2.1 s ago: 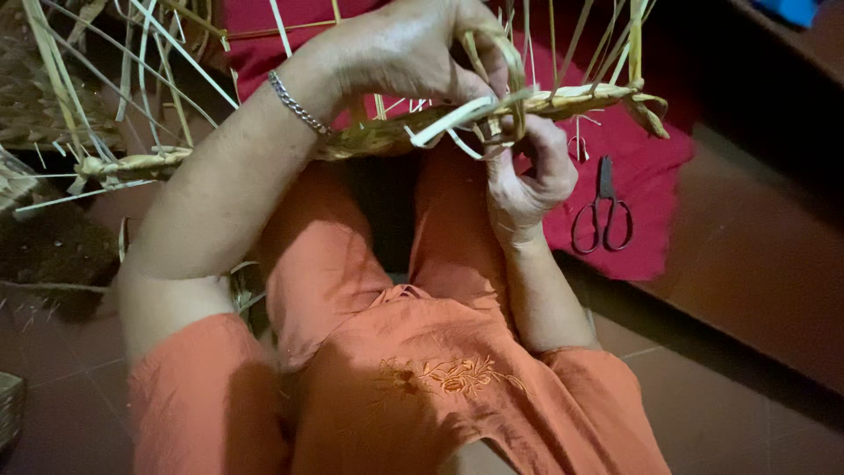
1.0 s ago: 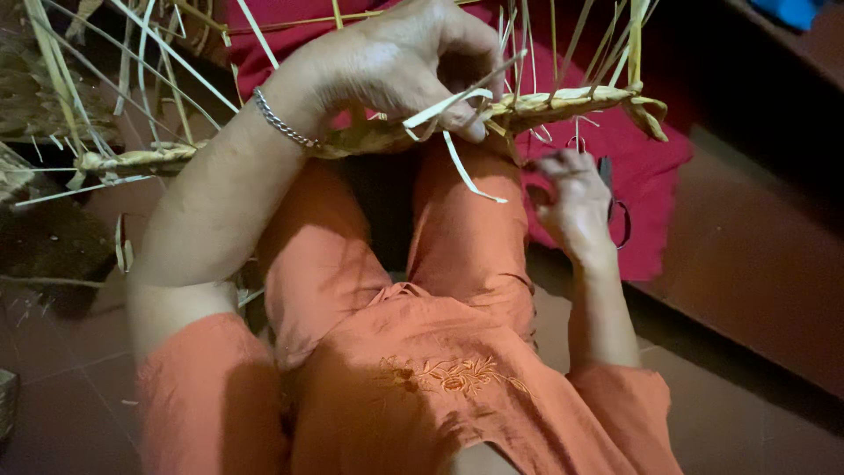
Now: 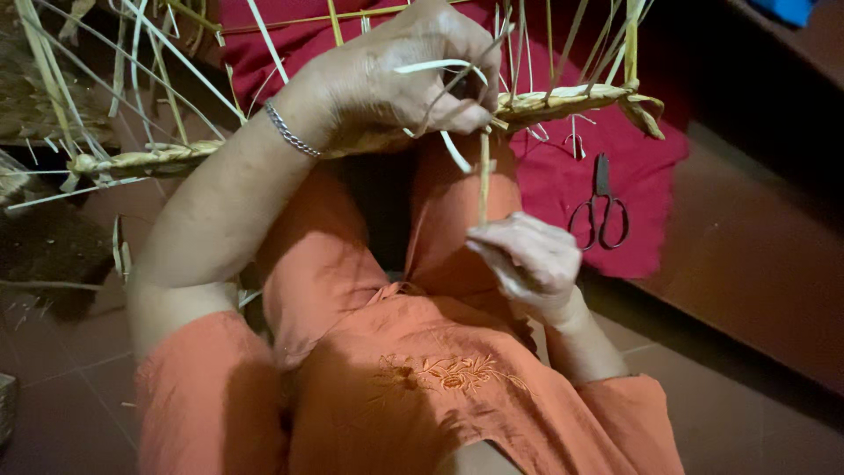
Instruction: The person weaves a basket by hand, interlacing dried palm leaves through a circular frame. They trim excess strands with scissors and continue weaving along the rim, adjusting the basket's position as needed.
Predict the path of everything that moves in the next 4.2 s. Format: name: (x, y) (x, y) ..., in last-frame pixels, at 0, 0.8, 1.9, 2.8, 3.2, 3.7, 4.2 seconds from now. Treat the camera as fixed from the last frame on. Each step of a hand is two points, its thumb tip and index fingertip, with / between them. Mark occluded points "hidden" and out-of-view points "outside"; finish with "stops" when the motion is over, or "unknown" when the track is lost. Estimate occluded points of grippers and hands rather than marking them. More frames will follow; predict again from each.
dried palm leaf weaving strand: (484, 191) (521, 158) (502, 113) (492, 134) (491, 135) (505, 135) (506, 152)
left hand: (480, 129)/(487, 108) (495, 89)/(499, 41) (493, 105)/(494, 91) (502, 95)/(487, 87) (500, 98)/(491, 101) (473, 96)/(494, 88) (475, 132)/(487, 110)
right hand: (471, 239)/(476, 230) (534, 165)/(540, 209) (514, 124)/(520, 115) (504, 116)/(512, 115) (501, 120)/(508, 122) (530, 156)/(535, 163) (527, 167)/(542, 142)

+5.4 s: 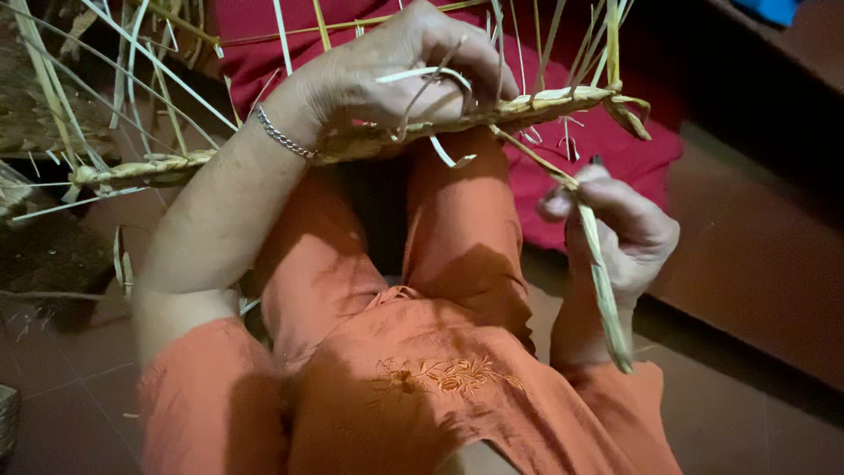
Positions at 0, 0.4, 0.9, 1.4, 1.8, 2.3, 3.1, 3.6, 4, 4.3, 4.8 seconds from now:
woven basket with upright spokes: (356, 141) (357, 140) (358, 143) (361, 146) (365, 148) (365, 154) (359, 150) (366, 157) (369, 164) (361, 161) (366, 155)
dried palm leaf weaving strand: (580, 205) (510, 137) (505, 104) (473, 95) (489, 102) (476, 107) (501, 134) (508, 144) (523, 155) (514, 174) (536, 190)
left hand: (462, 109)/(502, 98) (486, 90)/(505, 24) (483, 96)/(494, 68) (496, 74)/(505, 66) (511, 93)/(512, 79) (509, 113)/(528, 90) (476, 124)/(510, 116) (492, 134)/(502, 122) (510, 129)/(497, 128) (502, 115)/(506, 121) (522, 98)/(535, 66)
right hand: (584, 215)/(585, 190) (523, 166)/(536, 190) (532, 93)/(519, 116) (513, 139)/(532, 133) (509, 129)/(532, 132) (509, 136)/(529, 132) (530, 165)/(544, 167) (517, 147)/(526, 153) (525, 155)/(536, 171) (524, 200)/(527, 198) (557, 220)/(558, 209)

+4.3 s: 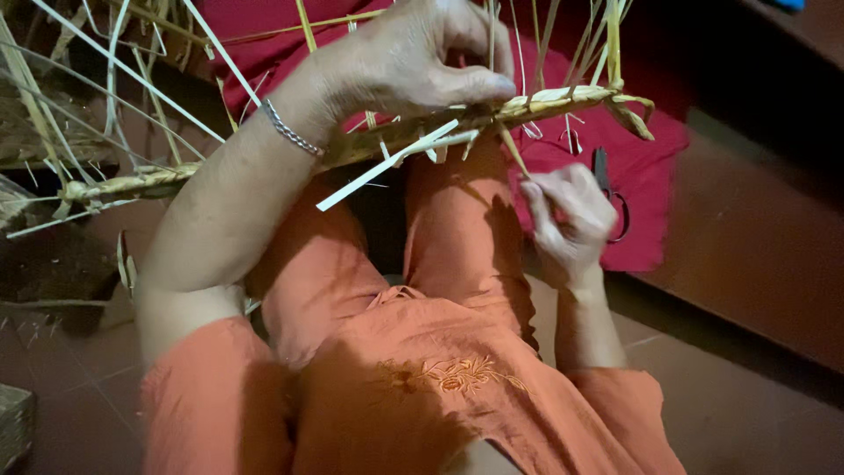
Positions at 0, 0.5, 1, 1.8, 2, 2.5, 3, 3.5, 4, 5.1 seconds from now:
dried palm leaf weaving strand: (517, 156) (540, 170) (539, 112) (502, 89) (522, 87) (525, 76) (514, 132) (522, 138) (597, 156) (510, 77)
left hand: (501, 89)/(505, 96) (521, 67)/(535, 29) (514, 70)/(517, 42) (503, 95)/(509, 82) (519, 109)/(514, 84) (516, 101)/(524, 77) (470, 97)/(512, 100) (498, 126)/(511, 112) (494, 86)/(532, 74) (508, 47)/(516, 36)
right hand: (529, 183)/(532, 180) (564, 201)/(565, 189) (571, 100)/(561, 132) (507, 130)/(519, 124) (508, 131)/(526, 122) (513, 137)/(521, 139) (532, 165)/(542, 165) (525, 146)/(532, 151) (592, 161)/(593, 139) (525, 135)/(539, 117)

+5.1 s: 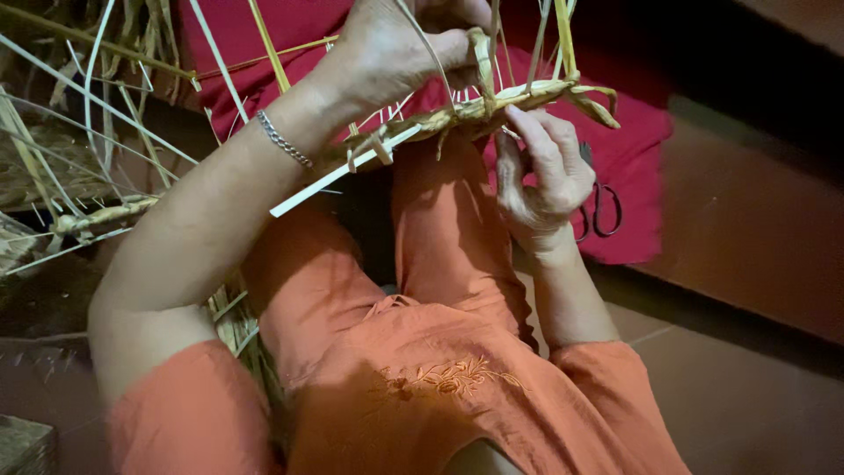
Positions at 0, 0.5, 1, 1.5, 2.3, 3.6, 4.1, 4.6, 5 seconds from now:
dried palm leaf weaving strand: (484, 73) (487, 93) (487, 88) (487, 90) (539, 115) (537, 164) (525, 154) (522, 144) (517, 140)
left hand: (479, 43)/(486, 32) (509, 86)/(501, 64) (513, 94)/(501, 75) (486, 87)/(513, 74) (505, 75)/(505, 80) (513, 98)/(517, 98) (522, 94)/(530, 97) (526, 97)/(534, 93) (515, 93)/(531, 88)
right hand: (506, 129)/(516, 109) (510, 140)/(506, 110) (499, 131)/(516, 107) (512, 121)/(522, 125) (559, 142)/(566, 134) (551, 182)/(550, 159) (550, 144)/(543, 157) (540, 128)/(541, 144) (545, 122)/(541, 139)

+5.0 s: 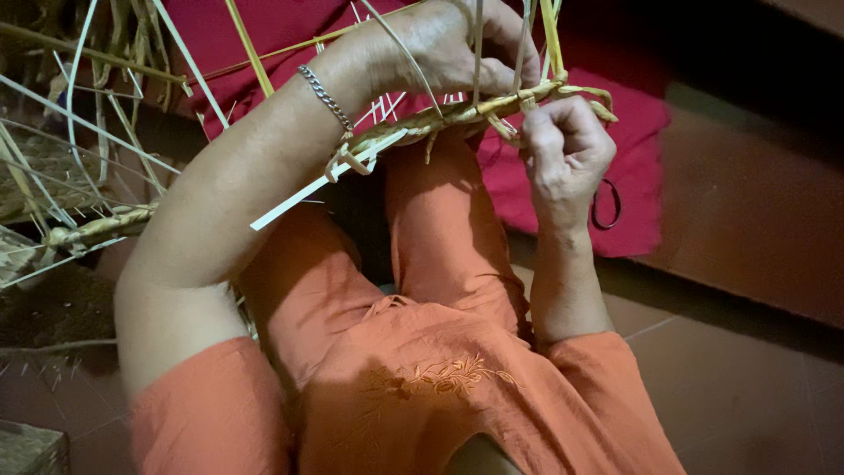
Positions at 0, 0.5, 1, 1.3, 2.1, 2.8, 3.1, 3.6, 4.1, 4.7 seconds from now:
dried palm leaf weaving strand: (512, 135) (509, 133) (513, 135) (540, 64) (577, 40) (592, 84) (587, 116) (584, 136) (621, 106) (614, 110)
left hand: (508, 86)/(525, 81) (511, 91)/(529, 79) (509, 87)/(528, 78) (533, 37)/(535, 45) (526, 34)/(529, 45) (538, 80)/(537, 83) (537, 82)/(537, 82) (535, 86)/(539, 83) (534, 86)/(541, 82) (476, 42)/(491, 50)
right hand: (540, 115)/(536, 133) (537, 110)/(539, 116) (537, 94)/(538, 114) (593, 132)/(581, 136) (580, 39)/(570, 48) (601, 95)/(606, 81) (592, 106)/(587, 90) (548, 110)/(565, 77) (600, 106)/(593, 86) (582, 80)/(573, 66)

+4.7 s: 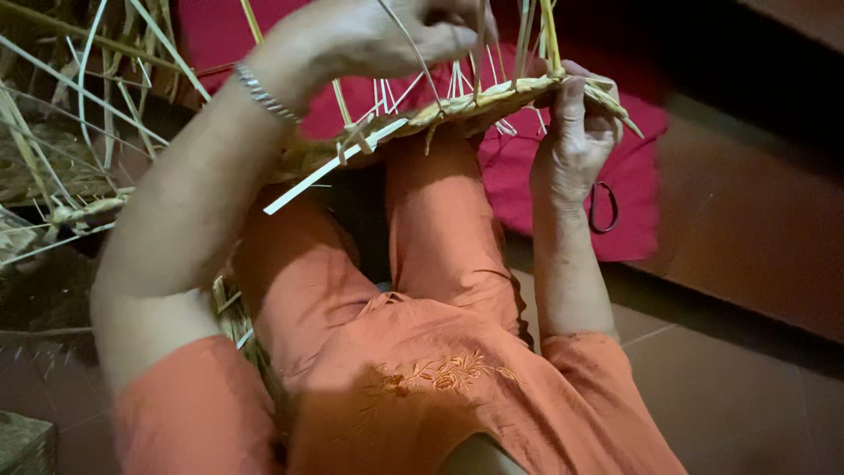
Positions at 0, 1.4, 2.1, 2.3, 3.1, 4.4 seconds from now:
woven basket with upright spokes: (330, 148) (320, 128) (327, 119) (322, 118) (323, 118) (393, 63)
black metal scissors: (593, 191) (578, 176) (518, 171) (492, 160) (486, 147) (564, 173)
dried palm leaf weaving strand: (604, 100) (554, 50) stops
left hand: (474, 41)/(489, 48) (435, 123)/(444, 122) (443, 116)/(450, 115) (442, 118)/(449, 118) (445, 125)/(455, 125) unknown
right hand: (577, 80)/(569, 67) (576, 196)/(598, 176) (550, 190)/(511, 148) (520, 179)/(483, 138) (503, 162)/(481, 137) (571, 135)/(586, 106)

